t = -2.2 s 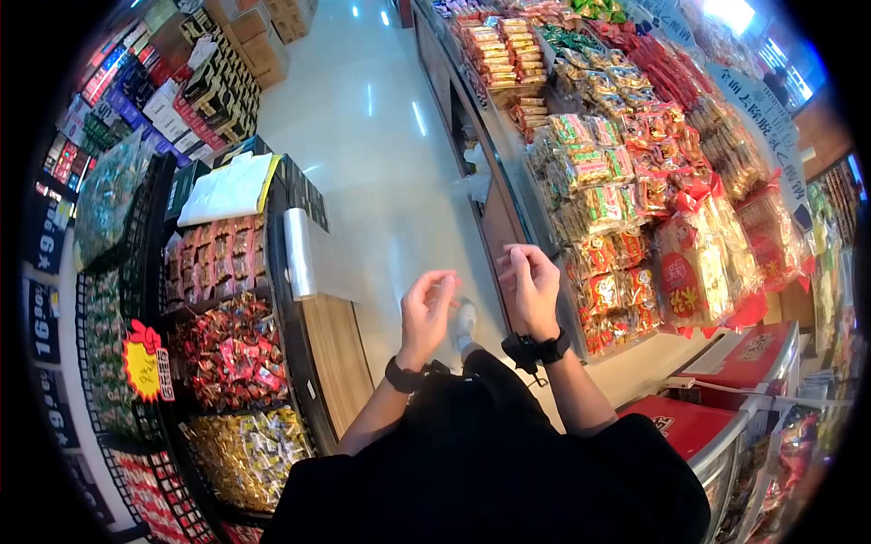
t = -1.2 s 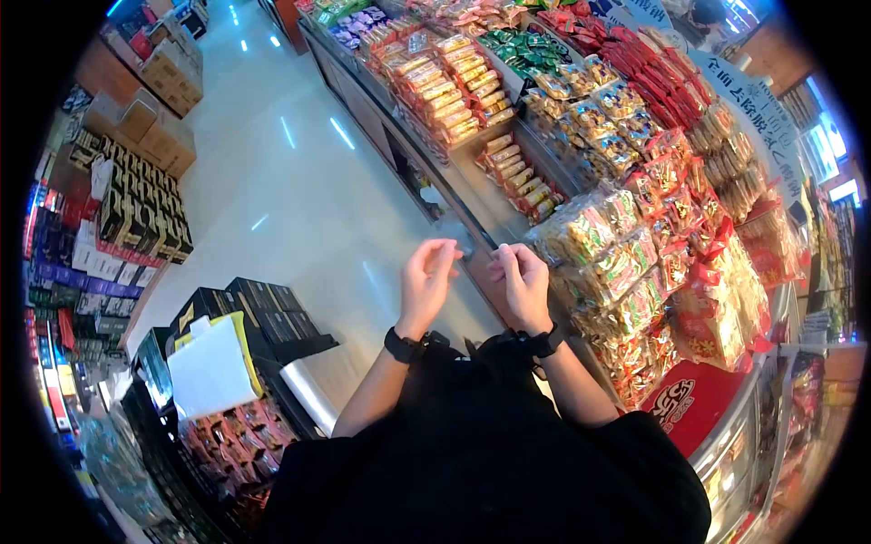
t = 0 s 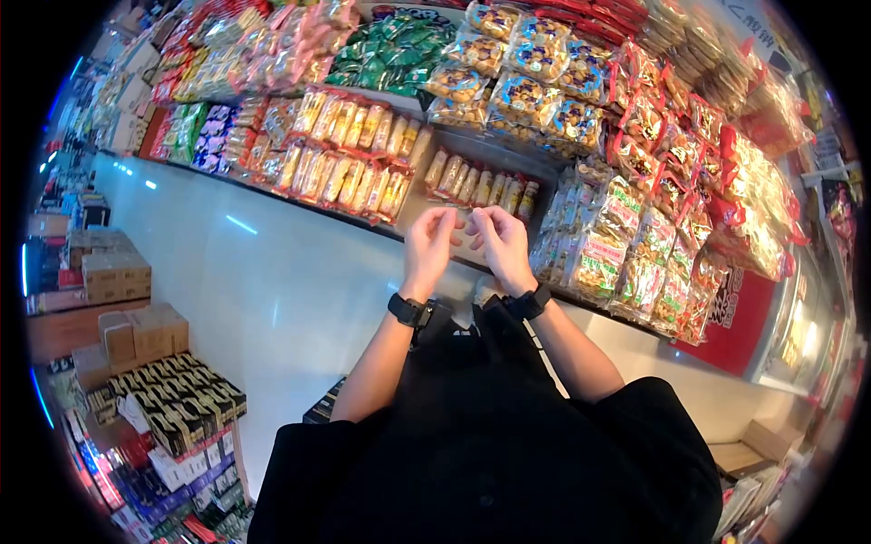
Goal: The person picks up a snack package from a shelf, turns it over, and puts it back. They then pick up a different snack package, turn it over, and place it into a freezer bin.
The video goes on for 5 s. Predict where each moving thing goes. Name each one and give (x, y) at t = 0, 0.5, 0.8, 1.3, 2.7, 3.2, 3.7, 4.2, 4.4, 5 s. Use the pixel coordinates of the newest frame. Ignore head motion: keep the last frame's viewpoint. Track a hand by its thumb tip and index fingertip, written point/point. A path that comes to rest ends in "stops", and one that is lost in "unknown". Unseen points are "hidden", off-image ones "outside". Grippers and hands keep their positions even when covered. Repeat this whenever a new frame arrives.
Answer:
small yellow snack packet with red ends: (483, 189) (483, 189) (483, 189) (483, 189) (473, 194) (460, 189) (471, 208) (570, 334) (612, 399) (659, 473)
left hand: (452, 213)/(457, 213) (451, 180)/(457, 185) (447, 187)/(452, 190) (464, 188)/(466, 192) (467, 199)/(466, 197) (450, 198)/(455, 196) (454, 220)/(464, 211) (552, 343)/(564, 329) (595, 404)/(606, 394) (648, 475)/(654, 468)
right hand: (477, 212)/(471, 220) (480, 184)/(474, 190) (490, 195)/(488, 199) (492, 196)/(492, 198) (482, 195)/(480, 198) (463, 202)/(463, 201) (467, 229)/(472, 219) (561, 358)/(567, 337) (599, 420)/(606, 402) (645, 483)/(653, 473)

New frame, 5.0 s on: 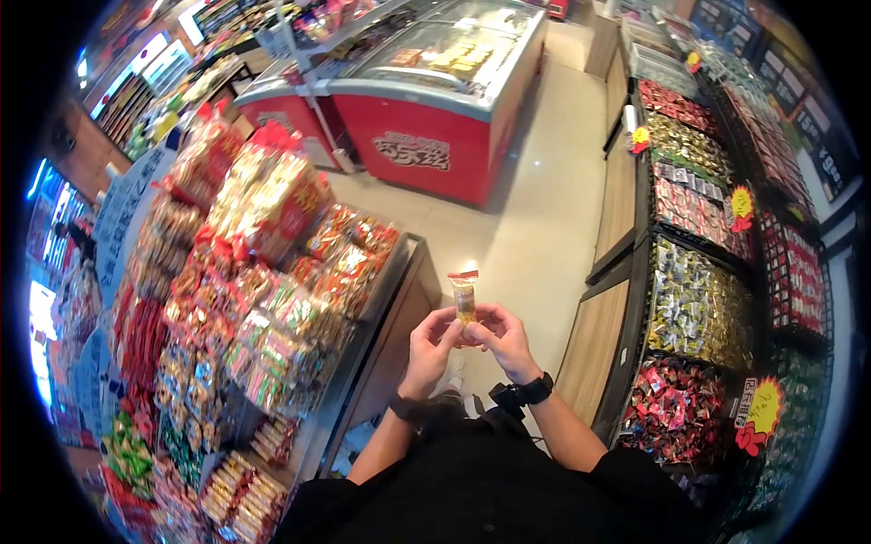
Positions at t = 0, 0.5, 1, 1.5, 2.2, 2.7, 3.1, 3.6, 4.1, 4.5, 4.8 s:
small yellow snack packet with red ends: (465, 303) (504, 208) (510, 159) (550, 109) (566, 72) (547, 49) (543, 42) (534, 30) (503, 23) (481, 17) (459, 11)
left hand: (460, 324)/(462, 310) (494, 219)/(497, 210) (504, 166)/(506, 161) (551, 110)/(550, 108) (564, 70)/(564, 70) (546, 46)/(545, 48) (544, 38)/(542, 40) (539, 27)/(536, 29) (508, 22)/(504, 24) (484, 16)/(482, 19) (465, 9)/(463, 12)
right hand: (470, 328)/(470, 309) (502, 217)/(504, 208) (512, 161)/(512, 160) (556, 110)/(554, 111) (568, 72)/(567, 74) (550, 49)/(548, 51) (548, 41)/(545, 42) (543, 29)/(537, 31) (512, 20)/(507, 22) (489, 14)/(485, 17) (468, 9)/(465, 12)

